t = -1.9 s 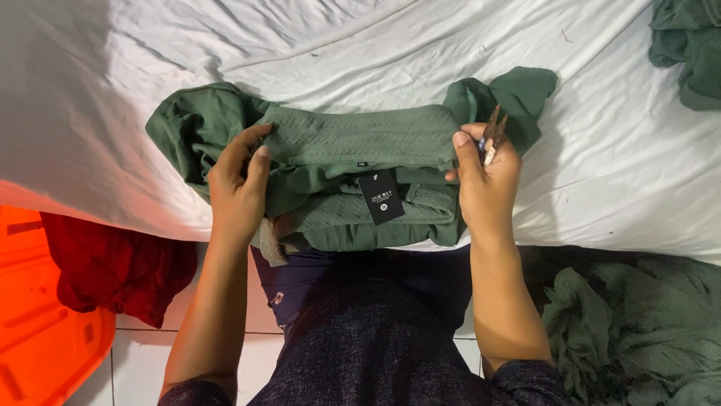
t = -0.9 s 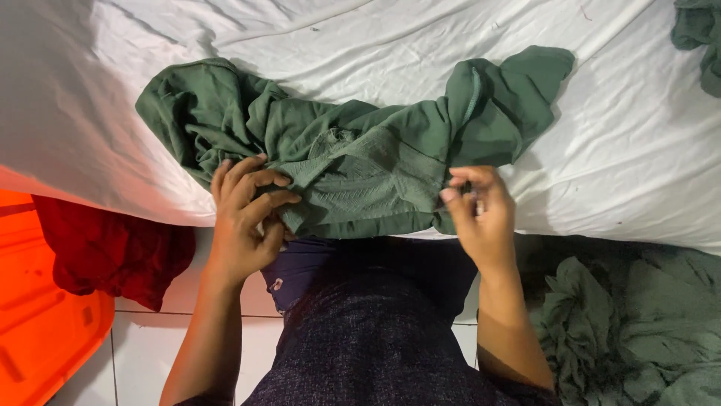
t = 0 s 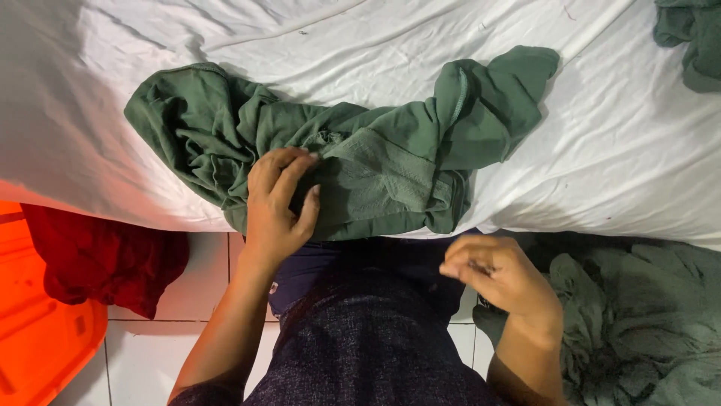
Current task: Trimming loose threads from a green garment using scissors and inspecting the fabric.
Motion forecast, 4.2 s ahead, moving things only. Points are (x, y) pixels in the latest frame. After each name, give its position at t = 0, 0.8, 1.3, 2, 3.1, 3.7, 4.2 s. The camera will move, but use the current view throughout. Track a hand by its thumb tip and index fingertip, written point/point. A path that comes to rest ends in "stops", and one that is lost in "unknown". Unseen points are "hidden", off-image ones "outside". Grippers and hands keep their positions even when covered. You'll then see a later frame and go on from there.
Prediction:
green shirt with black tag: (351, 156) (336, 160) (335, 165) (331, 168) stops
small thread snips: (433, 190) (387, 195) (398, 209) (386, 168) (401, 219) (349, 204) (342, 200)
left hand: (312, 183)/(318, 157) (306, 183)/(309, 166) (315, 148)/(322, 150) (318, 152)/(327, 154) (309, 150)/(322, 153) (314, 154)/(320, 151) (314, 156)/(317, 146)
right hand: (451, 264)/(445, 276) (382, 177)/(373, 175) (381, 189)/(378, 185) (354, 150)/(356, 155) (357, 227)/(367, 238) (338, 185)/(334, 189) (330, 187)/(331, 187)

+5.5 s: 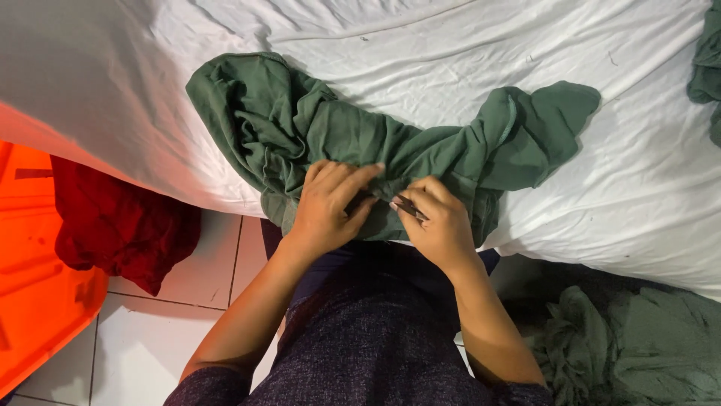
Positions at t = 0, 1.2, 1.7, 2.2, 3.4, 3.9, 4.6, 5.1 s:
green shirt with black tag: (383, 158) (402, 158) (396, 156) (396, 157) (367, 160) (369, 159) (382, 159) (394, 120)
small thread snips: (408, 209) (441, 178) (424, 174) (479, 173) (432, 200) (440, 196) (450, 190) (532, 151)
left hand: (373, 195)/(378, 167) (393, 158)/(390, 153) (390, 158)/(388, 154) (390, 176)/(387, 144) (330, 215)/(318, 203) (346, 229)/(328, 214) (283, 122)/(274, 113) (328, 105)/(321, 87)
right hand: (400, 198)/(398, 200) (427, 175)/(432, 168) (417, 169)/(421, 168) (456, 165)/(454, 169) (411, 184)/(415, 190) (424, 181)/(426, 185) (445, 187)/(447, 183) (515, 144)/(504, 139)

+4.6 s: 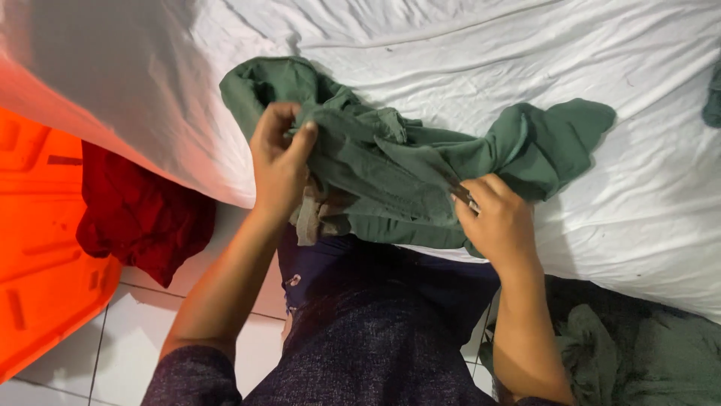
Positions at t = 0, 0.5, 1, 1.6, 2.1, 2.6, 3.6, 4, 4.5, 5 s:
green shirt with black tag: (400, 164) (416, 125) (412, 131) (427, 124) (419, 140) (409, 136) (425, 138) (432, 145) (425, 140) (426, 136)
small thread snips: (464, 197) (546, 162) (508, 177) (555, 160) (552, 208) (476, 171) (552, 156) (628, 222) (551, 150) (545, 146)
left hand: (309, 123)/(301, 114) (356, 108)/(351, 90) (325, 138)/(335, 133) (326, 75)/(349, 80) (340, 192)/(334, 144) (356, 106)/(357, 94) (409, 138)/(390, 109) (347, 164)/(381, 137) (347, 125)/(367, 112) (354, 113)/(364, 97)
right hand: (459, 195)/(461, 191) (530, 155)/(520, 149) (486, 175)/(492, 176) (529, 156)/(532, 139) (512, 210)/(518, 197) (467, 172)/(469, 160) (530, 162)/(530, 151) (579, 196)/(580, 197) (502, 187)/(516, 149) (493, 143)/(503, 122)

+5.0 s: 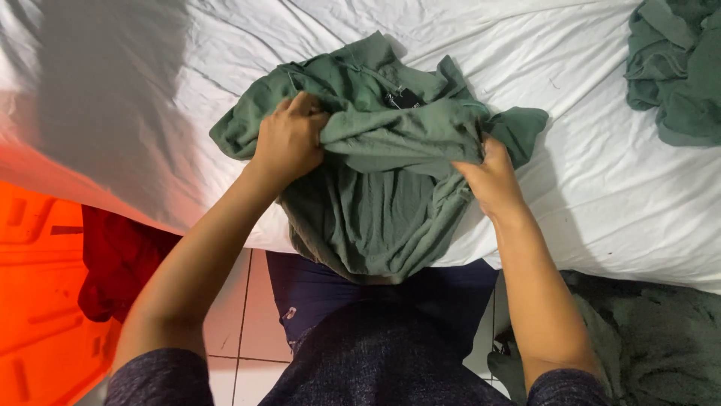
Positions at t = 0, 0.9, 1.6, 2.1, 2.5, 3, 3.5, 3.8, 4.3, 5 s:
green shirt with black tag: (381, 152) (383, 173) (379, 162) (371, 163) (375, 159) (374, 150) (375, 160) (378, 157) (376, 156) (379, 162)
small thread snips: (482, 144) hidden (503, 68) (466, 143) (541, 120) (391, 178) (412, 186) (429, 178) (405, 181) (446, 176)
left hand: (317, 143)/(323, 128) (332, 123)/(353, 123) (311, 74)/(296, 68) (339, 193)/(347, 179) (275, 139)/(259, 130) (347, 223)/(338, 210) (336, 192)/(338, 174) (345, 170)/(350, 161) (367, 223)/(364, 197) (356, 180)/(356, 189)
right hand: (437, 148)/(445, 130) (432, 153)/(452, 123) (464, 85)/(487, 83) (446, 148)/(460, 139) (510, 119)/(524, 116) (366, 188)/(382, 170) (374, 193)/(392, 170) (402, 185)/(407, 179) (381, 193)/(388, 189) (413, 171)/(422, 161)

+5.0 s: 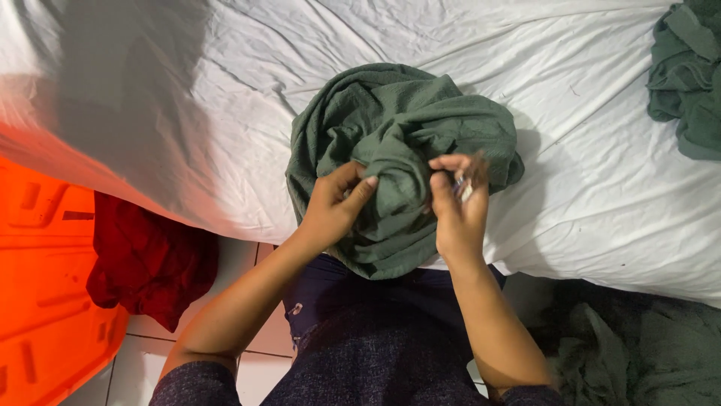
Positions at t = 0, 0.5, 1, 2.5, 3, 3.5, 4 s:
green shirt with black tag: (397, 164) (395, 163) (397, 161) (393, 156) (391, 164) (360, 153) (374, 139)
small thread snips: (464, 180) (465, 177) (427, 182) (415, 201) (471, 185) (502, 175) hidden
left hand: (372, 181)/(371, 189) (338, 144)/(351, 161) (362, 178)/(350, 151) (344, 161)/(362, 169) (327, 159)/(317, 130) (138, 56)/(130, 96) (400, 194)/(410, 139)
right hand: (431, 174)/(440, 165) (436, 171)/(436, 170) (400, 183)/(414, 173) (365, 218)/(400, 163) (439, 174)/(446, 173) (465, 177)/(510, 141) (392, 190)/(400, 177)

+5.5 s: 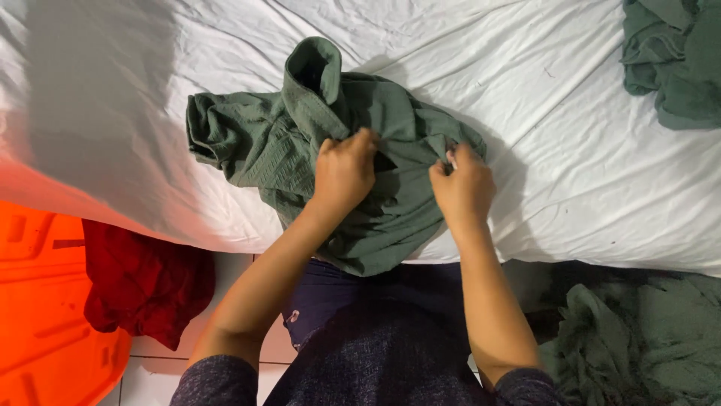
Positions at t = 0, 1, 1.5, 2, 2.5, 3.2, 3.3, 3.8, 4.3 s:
green shirt with black tag: (366, 164) (360, 160) (346, 161) (351, 156) (354, 166) stops
small thread snips: (452, 158) (501, 140) (488, 160) (486, 147) (492, 137) (468, 165) (470, 169) (483, 162) (483, 127)
left hand: (368, 149)/(373, 146) (393, 193)/(392, 165) (376, 225)/(379, 218) (398, 165)/(398, 108) (350, 94)/(359, 85) (334, 98)/(327, 86) (351, 114)/(327, 92) (340, 169)/(339, 130) (348, 138)/(346, 125)
right hand: (440, 166)/(452, 161) (481, 132)/(465, 138) (454, 147)/(480, 143) (466, 182)/(451, 140) (449, 138)/(469, 135) (449, 186)/(451, 177) (444, 174)/(449, 159) (442, 160)/(473, 142) (468, 131)/(453, 128)

